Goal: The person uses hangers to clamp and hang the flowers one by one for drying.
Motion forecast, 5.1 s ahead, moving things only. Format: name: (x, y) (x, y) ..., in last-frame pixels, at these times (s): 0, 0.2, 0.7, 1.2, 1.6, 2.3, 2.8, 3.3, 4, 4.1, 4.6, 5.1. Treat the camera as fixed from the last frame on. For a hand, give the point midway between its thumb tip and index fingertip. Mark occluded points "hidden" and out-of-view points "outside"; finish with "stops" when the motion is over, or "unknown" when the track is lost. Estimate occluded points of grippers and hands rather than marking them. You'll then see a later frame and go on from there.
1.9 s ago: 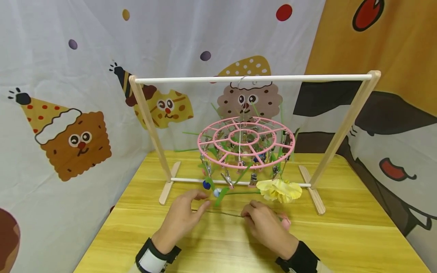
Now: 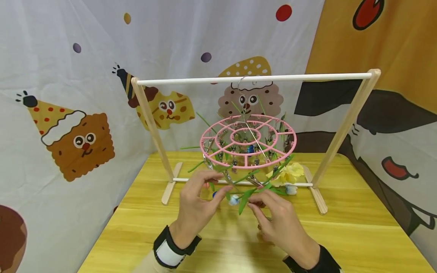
pink rose with thin stem: (253, 203) (257, 205) (265, 197) (273, 196) (272, 193) (260, 192) (262, 188) (263, 186) (261, 186) (260, 186) (258, 187) (257, 186)
left hand: (231, 183) (229, 173) (229, 172) (219, 164) (209, 159) (221, 186) (245, 178) (248, 176) (242, 178) (239, 178) stops
right hand: (252, 207) (254, 205) (267, 202) (275, 202) (274, 200) (262, 195) (260, 190) (259, 187) (258, 188) stops

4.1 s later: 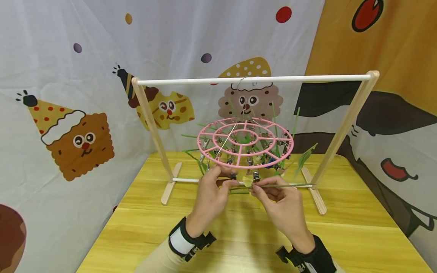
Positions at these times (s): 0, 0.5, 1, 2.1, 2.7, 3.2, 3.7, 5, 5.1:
pink rose with thin stem: (259, 186) (256, 187) (256, 185) (253, 183) (244, 180) (226, 179) stops
light blue flower with green leaves: (244, 193) (244, 193) (244, 193) (244, 193) (244, 193) (244, 193) (244, 193) (262, 192) (262, 193)
left hand: (239, 178) (236, 179) (236, 179) (237, 175) (228, 169) (220, 166) (212, 162) (217, 196) (224, 201)
right hand: (257, 188) (255, 189) (255, 188) (254, 188) (262, 191) (276, 194) (291, 194) (267, 198) (269, 198)

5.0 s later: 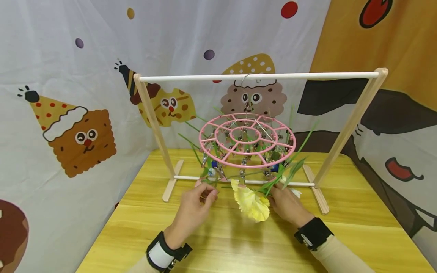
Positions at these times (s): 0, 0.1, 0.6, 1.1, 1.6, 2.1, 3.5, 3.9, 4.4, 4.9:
light blue flower with green leaves: (266, 192) (266, 193) (260, 201) (252, 211) (261, 216) (262, 215) (259, 206) (257, 205) (259, 190) (256, 187)
left hand: (220, 195) (226, 199) (233, 203) (234, 219) (234, 218) (231, 210) (251, 191) (252, 184) (248, 181) (249, 180)

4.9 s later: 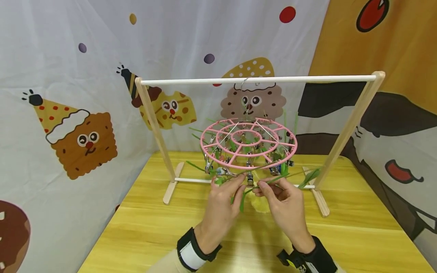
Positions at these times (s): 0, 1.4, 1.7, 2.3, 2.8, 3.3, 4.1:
left hand: (249, 181) (242, 179) stops

